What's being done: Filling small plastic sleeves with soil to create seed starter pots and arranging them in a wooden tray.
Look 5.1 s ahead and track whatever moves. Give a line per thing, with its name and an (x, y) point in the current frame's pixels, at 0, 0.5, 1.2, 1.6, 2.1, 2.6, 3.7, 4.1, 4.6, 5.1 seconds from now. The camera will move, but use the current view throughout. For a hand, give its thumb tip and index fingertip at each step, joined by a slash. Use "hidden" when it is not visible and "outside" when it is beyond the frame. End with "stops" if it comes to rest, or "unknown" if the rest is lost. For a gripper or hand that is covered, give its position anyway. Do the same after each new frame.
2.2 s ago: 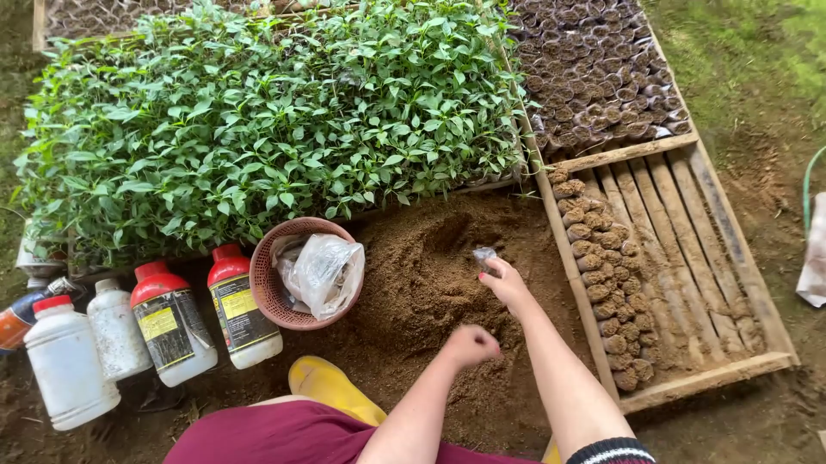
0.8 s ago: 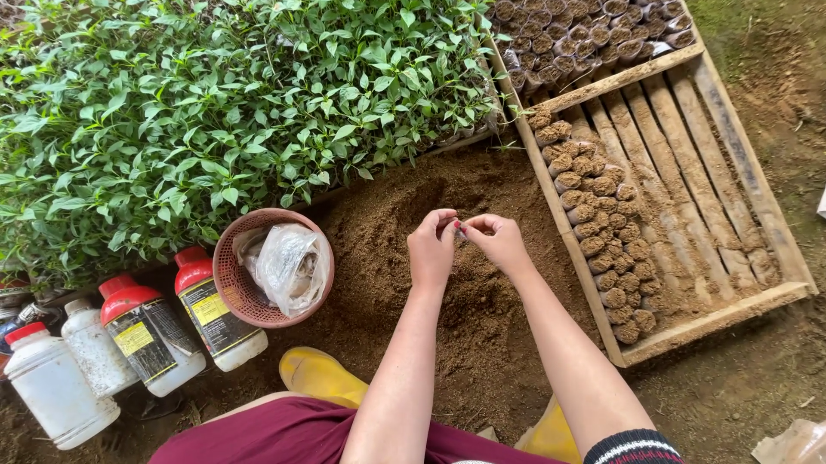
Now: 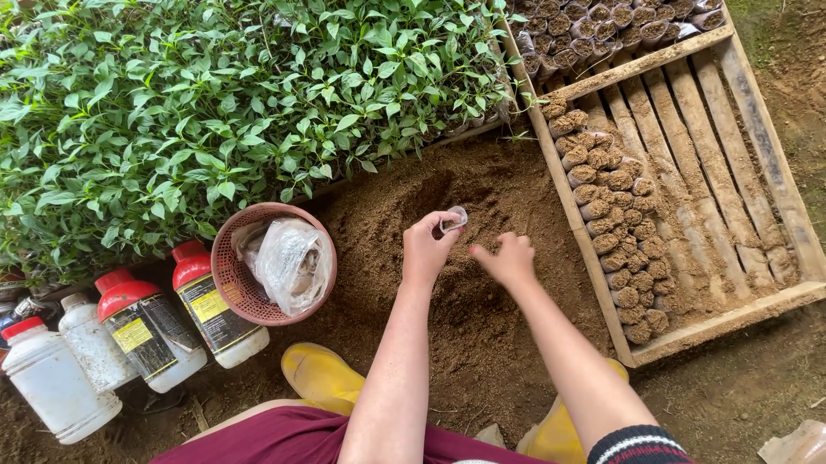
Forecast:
right hand: (472, 250)/(497, 243) (487, 197)/(481, 208) (493, 167)/(493, 207) (454, 204)/(470, 211) (454, 227)/(468, 217) (475, 169)/(476, 194) (454, 233)/(467, 219) (474, 168)/(475, 196) (450, 195)/(460, 209) (453, 230)/(456, 218)

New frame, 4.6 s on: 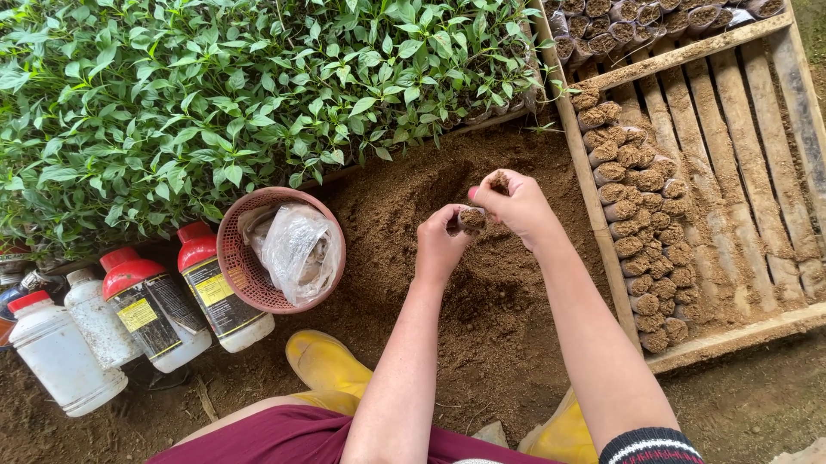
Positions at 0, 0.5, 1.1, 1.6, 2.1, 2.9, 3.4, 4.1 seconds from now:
right hand: (472, 186)/(482, 201) (473, 222)/(476, 209) (474, 223)/(479, 208) (486, 226)/(467, 217) (464, 243)/(482, 223) (464, 224)/(472, 214) (473, 204)/(478, 197) (462, 211)/(474, 207)

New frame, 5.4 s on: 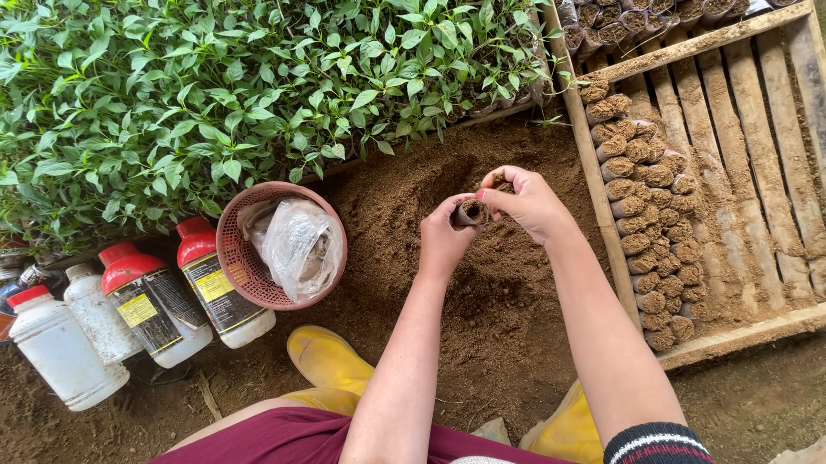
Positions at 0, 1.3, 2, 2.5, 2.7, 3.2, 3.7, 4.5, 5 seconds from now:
small clear plastic sleeve: (467, 213) (462, 208) (462, 207) (466, 204) (465, 208) (473, 209) (526, 250) (630, 340) (592, 333)
left hand: (476, 229)/(472, 200) (485, 214)/(467, 192) (469, 224)/(462, 193) (471, 219)/(463, 186) (475, 218)/(470, 187) (482, 226)/(475, 191) (511, 272)/(502, 214) (544, 358)/(532, 356) (537, 368)/(533, 367)
right hand: (481, 197)/(482, 189) (484, 225)/(479, 217) (511, 214)/(471, 173) (514, 219)/(474, 152) (506, 233)/(468, 169) (514, 230)/(475, 167) (556, 273)/(538, 249) (640, 360)/(643, 326) (596, 348)/(601, 321)

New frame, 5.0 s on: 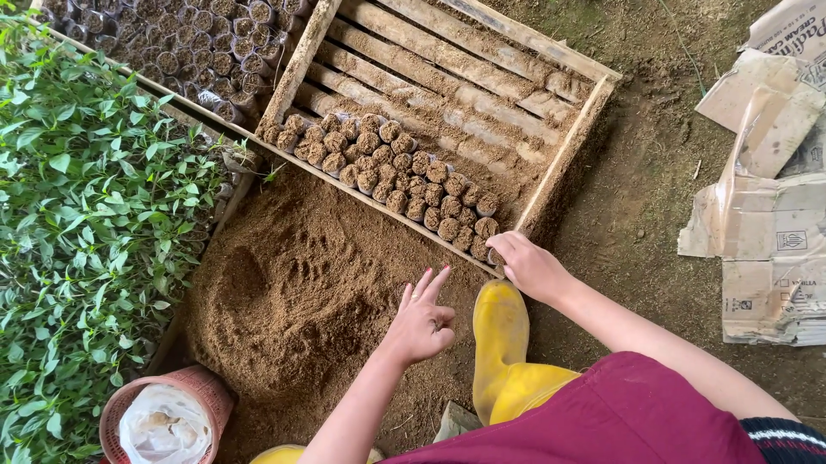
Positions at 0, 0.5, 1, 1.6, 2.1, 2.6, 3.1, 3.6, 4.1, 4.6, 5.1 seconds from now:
small clear plastic sleeve: (498, 254) (500, 251) (500, 248) (493, 249) (491, 242) (491, 243) (517, 273) stops
small clear plastic sleeve: hidden hidden hidden hidden hidden hidden hidden hidden hidden (235, 351) (283, 301)
left hand: (443, 335)/(447, 334) (453, 337)/(456, 319) (459, 334)/(460, 314) (457, 335)/(460, 316) (459, 336)/(463, 317) (453, 330)/(460, 313) (402, 394)/(393, 372) (432, 371)/(436, 356) (296, 338)/(308, 330) (261, 340)/(269, 338) (275, 303)/(280, 299)
right hand: (512, 263)/(492, 240) (500, 264)/(500, 234) (499, 259)/(498, 237) (497, 261)/(492, 243) (503, 245)/(505, 233) (495, 244)/(508, 236) (491, 249)/(473, 256) (298, 358)/(296, 359) (228, 422)/(220, 410) (251, 351)/(245, 343) (305, 301)/(291, 302)

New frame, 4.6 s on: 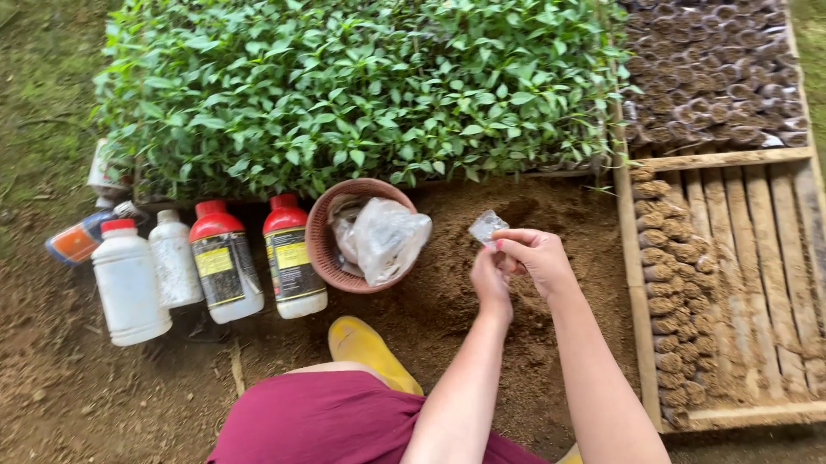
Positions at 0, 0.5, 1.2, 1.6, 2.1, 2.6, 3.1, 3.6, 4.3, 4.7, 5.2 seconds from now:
small clear plastic sleeve: (488, 228) (543, 242) (523, 225) (515, 229) (522, 249) (524, 250) (520, 251) (521, 252) (529, 261) stops
left hand: (494, 240)/(500, 246) (544, 239)/(541, 238) (515, 234)/(524, 232) (511, 240)/(521, 229) (521, 260)/(526, 249) (519, 262)/(525, 249) (516, 260)/(523, 248) (525, 266)/(539, 259) (528, 279)/(536, 253) (531, 276)/(535, 253) (537, 273)/(536, 255)
right hand: (501, 244)/(498, 232) (549, 259)/(547, 249) (502, 277)/(506, 267) (570, 227)/(561, 237) (592, 212)/(577, 236) (591, 211)/(573, 233) (552, 230)/(550, 234) (523, 253)/(527, 250) (547, 252)/(547, 242) (540, 239)/(546, 243) (585, 202)/(583, 238)

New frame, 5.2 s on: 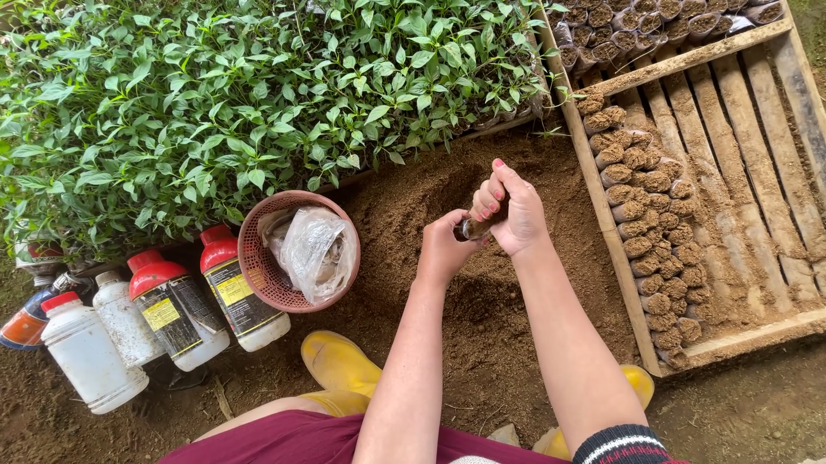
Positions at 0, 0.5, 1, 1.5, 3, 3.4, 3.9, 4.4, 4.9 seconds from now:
left hand: (481, 242)/(475, 223) (477, 232)/(478, 217) (480, 238)/(475, 216) (476, 237)/(471, 215) (468, 232)/(466, 208) stops
right hand: (499, 158)/(506, 198) (467, 227)/(483, 214) (497, 162)/(504, 201) (474, 176)/(473, 213) (487, 196)/(486, 203) (509, 158)/(501, 189) (486, 170)/(488, 185) (465, 215)/(478, 201) (473, 179)/(482, 188)

